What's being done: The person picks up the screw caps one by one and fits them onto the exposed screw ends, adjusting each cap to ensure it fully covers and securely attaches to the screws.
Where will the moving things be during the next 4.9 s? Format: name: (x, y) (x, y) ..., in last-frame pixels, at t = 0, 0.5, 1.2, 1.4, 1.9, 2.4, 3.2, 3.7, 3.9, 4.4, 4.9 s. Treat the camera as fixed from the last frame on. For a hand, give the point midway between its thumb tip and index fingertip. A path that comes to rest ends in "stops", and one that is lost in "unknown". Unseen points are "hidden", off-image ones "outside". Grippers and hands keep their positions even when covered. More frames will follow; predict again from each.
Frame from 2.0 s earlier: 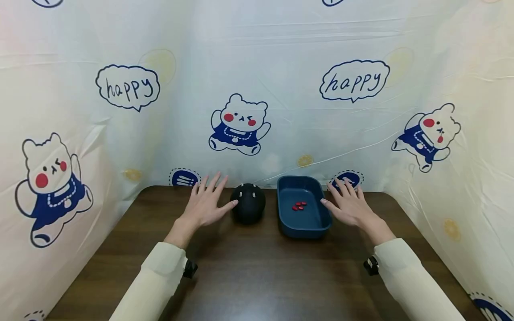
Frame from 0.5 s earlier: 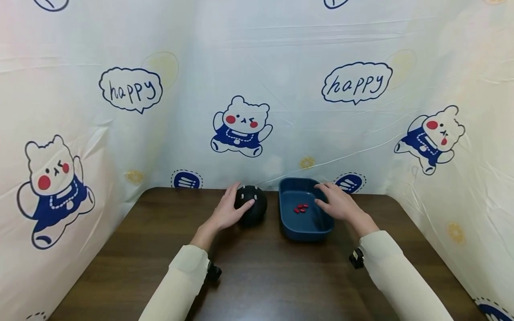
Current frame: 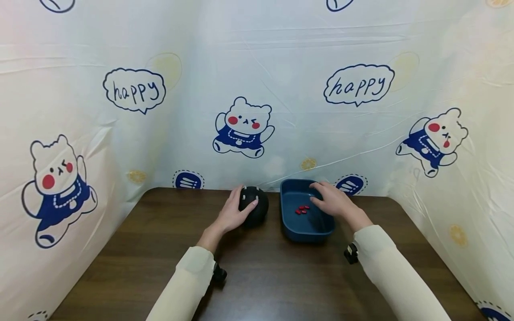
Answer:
right hand: (302, 194) (296, 193) (298, 198) (300, 201) (298, 205) (298, 205) (300, 206) (300, 206) (300, 207) (298, 205) (298, 201)

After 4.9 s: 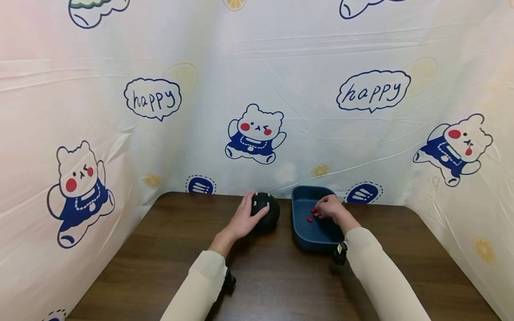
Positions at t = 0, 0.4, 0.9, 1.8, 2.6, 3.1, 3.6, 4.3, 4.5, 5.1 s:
small red screw cap: (316, 211) (316, 209) (313, 206) (305, 201) (293, 195) (283, 189) (276, 189) (268, 189) (265, 190) (260, 191)
right hand: (310, 208) (307, 204) (305, 199) (295, 194) (285, 190) (275, 188) (268, 188) (258, 188) (256, 189) (251, 190)

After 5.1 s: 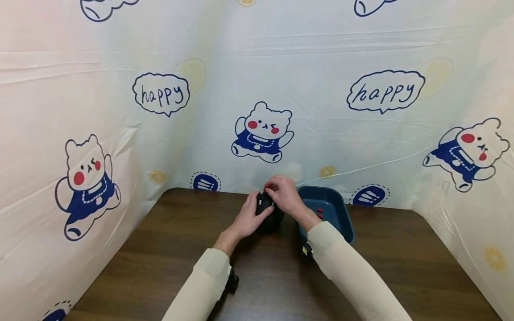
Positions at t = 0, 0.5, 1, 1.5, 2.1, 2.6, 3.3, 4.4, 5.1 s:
right hand: (257, 189) (255, 190) (254, 191) (253, 192) (254, 191) (265, 188) (273, 194) (291, 197) (302, 199)

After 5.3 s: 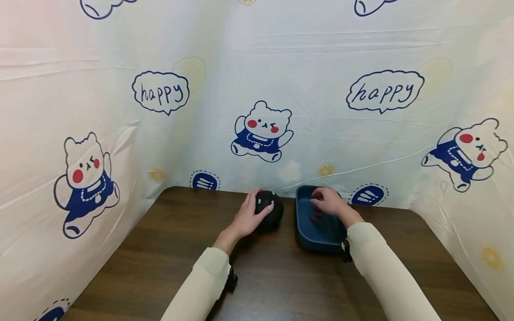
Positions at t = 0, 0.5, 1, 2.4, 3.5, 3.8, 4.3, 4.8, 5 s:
right hand: (304, 199) (311, 202) (313, 208) (311, 210) (309, 211) (309, 211) (307, 211) (303, 209) (303, 208)

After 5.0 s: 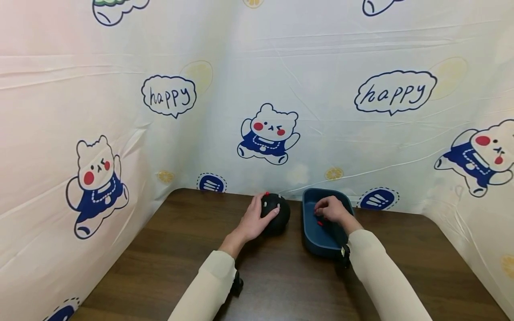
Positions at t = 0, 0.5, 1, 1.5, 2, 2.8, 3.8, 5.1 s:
small red screw cap: (317, 212) (315, 208) (314, 204) (312, 202) (307, 199) (296, 195) (278, 193) (266, 198)
right hand: (310, 211) (307, 204) (308, 201) (304, 198) (299, 195) (286, 191) (267, 190) (257, 197)

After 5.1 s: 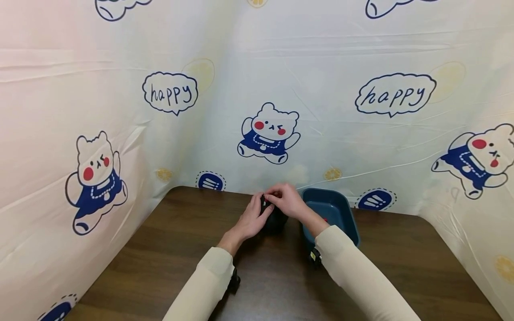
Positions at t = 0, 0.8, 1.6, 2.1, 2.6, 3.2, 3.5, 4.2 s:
right hand: (257, 196) (255, 199) (256, 196) (269, 195) (276, 196) (284, 198) (290, 201) (303, 206)

